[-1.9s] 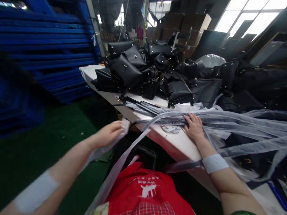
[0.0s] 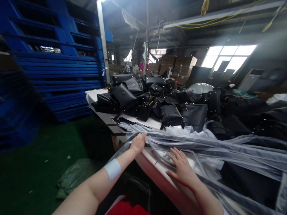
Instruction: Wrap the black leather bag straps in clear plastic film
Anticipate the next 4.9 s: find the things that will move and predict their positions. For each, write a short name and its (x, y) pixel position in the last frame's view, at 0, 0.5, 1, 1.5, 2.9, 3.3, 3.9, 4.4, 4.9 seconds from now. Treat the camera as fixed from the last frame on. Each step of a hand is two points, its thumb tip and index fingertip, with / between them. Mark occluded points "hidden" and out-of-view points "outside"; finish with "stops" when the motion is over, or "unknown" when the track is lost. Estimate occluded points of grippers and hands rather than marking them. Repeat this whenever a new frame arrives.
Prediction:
clear plastic film sleeve: hidden hidden hidden hidden (115, 146) (116, 162) (117, 149) (117, 139) (120, 144)
film-wrapped black strap: (200, 178) (239, 189) (212, 184) hidden hidden hidden hidden hidden hidden
film-wrapped black strap: (126, 145) (127, 130) (136, 119) (131, 123) (137, 126) (137, 126) (137, 130) (141, 126) (135, 126)
left hand: (143, 139)/(146, 135) (146, 129)/(149, 126) (154, 122)/(156, 120) (151, 123)/(155, 118) (132, 132)/(130, 132) (127, 149)/(123, 155) (112, 133)/(115, 131) (127, 116)/(126, 116) (125, 123)/(127, 126)
right hand: (169, 168)/(167, 154) (203, 162)/(191, 150) outside (170, 141)/(169, 129) (168, 140)/(168, 129) (169, 143)/(168, 131) (170, 145)/(169, 136) (181, 140)/(183, 139) (176, 140)/(178, 140)

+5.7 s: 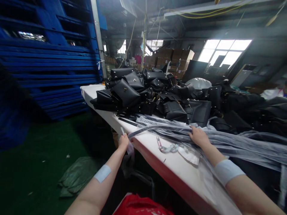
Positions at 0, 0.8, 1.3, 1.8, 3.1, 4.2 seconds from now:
clear plastic film sleeve: hidden (144, 119) (143, 136) (153, 161) (152, 173) (153, 178)
right hand: (189, 133)/(190, 128) (225, 139)/(227, 133) (172, 151)/(171, 146) (154, 165)/(154, 170) (154, 172)/(154, 175) (153, 181)/(152, 182)

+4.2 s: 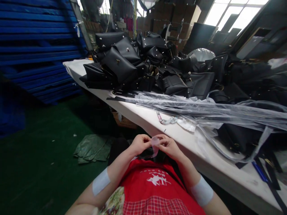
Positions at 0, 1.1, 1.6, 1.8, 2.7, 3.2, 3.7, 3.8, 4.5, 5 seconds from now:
clear plastic film sleeve: (155, 143) (155, 139) (158, 141) (158, 139) (155, 139) (153, 140) (150, 141) (150, 141) (153, 136) (154, 137)
left hand: (155, 143)/(153, 144) (152, 140)/(147, 134) (157, 144)/(150, 136) (153, 142)/(152, 140) (157, 142)/(159, 140) (152, 139)/(149, 144) (153, 141)/(151, 145) stops
right hand: (155, 146)/(154, 147) (161, 144)/(159, 145) (158, 147)/(156, 149) (161, 146)/(159, 148) (158, 143)/(158, 146) (154, 147)/(152, 149) (153, 147)/(154, 154) (153, 148)/(153, 154) (157, 145)/(155, 143) (157, 145)/(156, 144)

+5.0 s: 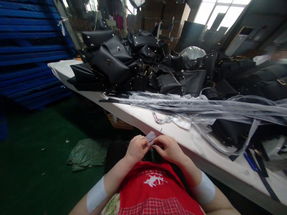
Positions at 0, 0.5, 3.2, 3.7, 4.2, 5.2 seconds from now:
clear plastic film sleeve: (151, 137) (148, 136) hidden hidden (146, 137) (155, 149)
black leather bag strap: hidden hidden (156, 95) (163, 81) (165, 92) (172, 135)
right hand: (154, 146)/(152, 145) (149, 143)/(150, 145) (156, 93)/(159, 93) (159, 77)/(156, 80) unknown

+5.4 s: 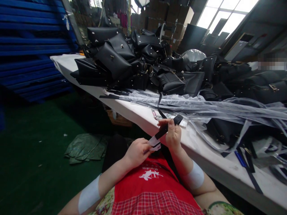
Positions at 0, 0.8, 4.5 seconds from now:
clear plastic film sleeve: (153, 143) (151, 150) (136, 139)
black leather bag strap: (168, 127) (160, 126) (198, 169)
left hand: (153, 150)/(153, 151) (153, 154)/(152, 156) (140, 129)/(141, 129)
right hand: (172, 121)/(160, 123) (150, 135)/(141, 137) unknown

